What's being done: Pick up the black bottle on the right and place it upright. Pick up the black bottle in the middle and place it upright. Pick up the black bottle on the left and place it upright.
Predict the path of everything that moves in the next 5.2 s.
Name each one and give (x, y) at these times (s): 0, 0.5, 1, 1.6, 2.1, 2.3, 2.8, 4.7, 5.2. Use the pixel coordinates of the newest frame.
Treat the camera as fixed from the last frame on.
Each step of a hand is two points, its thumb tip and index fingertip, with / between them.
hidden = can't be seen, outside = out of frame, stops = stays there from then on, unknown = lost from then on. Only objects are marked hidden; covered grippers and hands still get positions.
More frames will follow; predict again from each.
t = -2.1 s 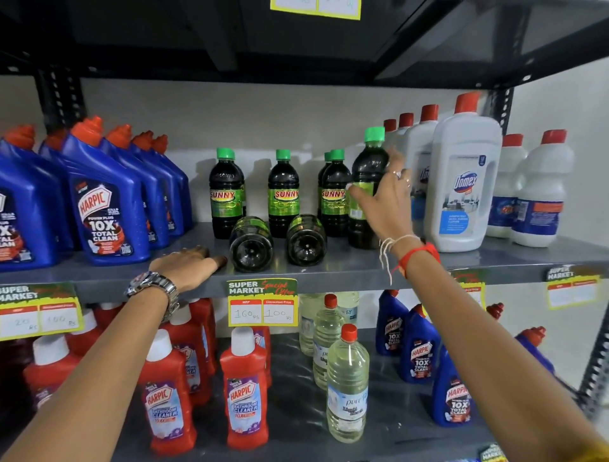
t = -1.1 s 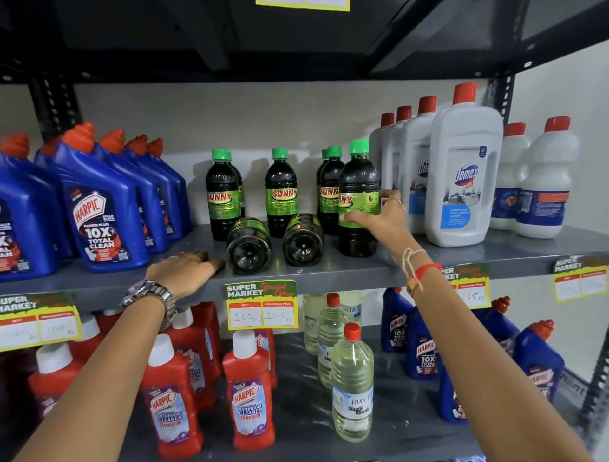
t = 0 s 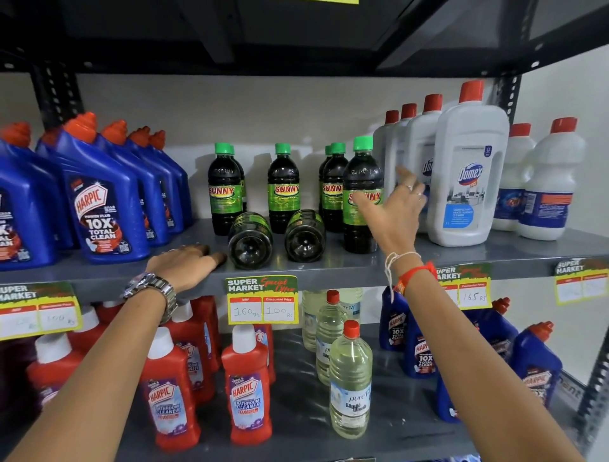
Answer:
black Sunny bottle with green cap: (304, 235) (304, 236) (305, 237) (293, 199) (293, 199) (291, 198) (290, 198) (267, 199) (267, 199)
left hand: (222, 252)/(207, 252) (225, 253)/(210, 254) (225, 252)/(211, 255) (224, 254)/(209, 250) (223, 254)/(209, 250) (224, 253)/(209, 251) (224, 253)/(208, 251) (200, 264)/(194, 265) (202, 263)/(197, 258)
right hand: (356, 193)/(393, 173) (288, 208)/(306, 203) (283, 215)/(307, 205) (278, 203)/(312, 162) (278, 212)/(315, 174) (276, 213)/(312, 183) (280, 210)/(306, 187) (233, 203)/(244, 159) unknown

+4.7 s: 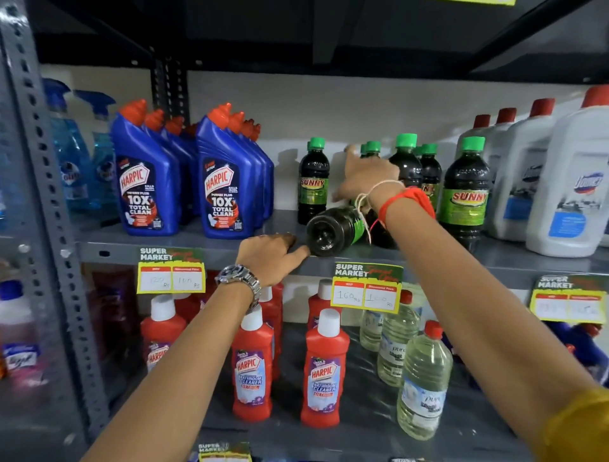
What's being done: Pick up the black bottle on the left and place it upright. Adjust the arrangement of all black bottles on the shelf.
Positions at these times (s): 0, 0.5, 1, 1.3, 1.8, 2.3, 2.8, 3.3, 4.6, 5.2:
black Sunny bottle with green cap: (403, 181) (403, 181) (403, 181) (403, 181) (403, 181) (403, 181) (403, 181) (403, 181) (389, 191) (386, 192)
black Sunny bottle with green cap: (339, 229) (340, 230) (340, 232) (324, 155) (324, 190) stops
left hand: (309, 247)/(294, 248) (310, 246)/(295, 242) (308, 244)/(295, 233) (310, 246)/(294, 238) (311, 246)/(293, 243) (312, 248)/(296, 242) (311, 246)/(293, 243) (312, 244)/(296, 238) (332, 233)/(307, 208) (332, 233)/(301, 206)

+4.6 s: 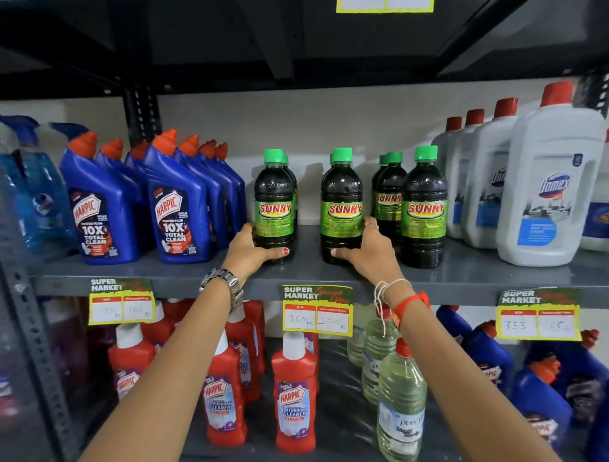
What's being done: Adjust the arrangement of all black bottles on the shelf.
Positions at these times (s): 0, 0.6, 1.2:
left hand: (287, 253)/(266, 226) (288, 252)/(260, 225) (277, 268)/(251, 268)
right hand: (330, 251)/(360, 222) (341, 243)/(372, 214) (407, 251)/(444, 222)

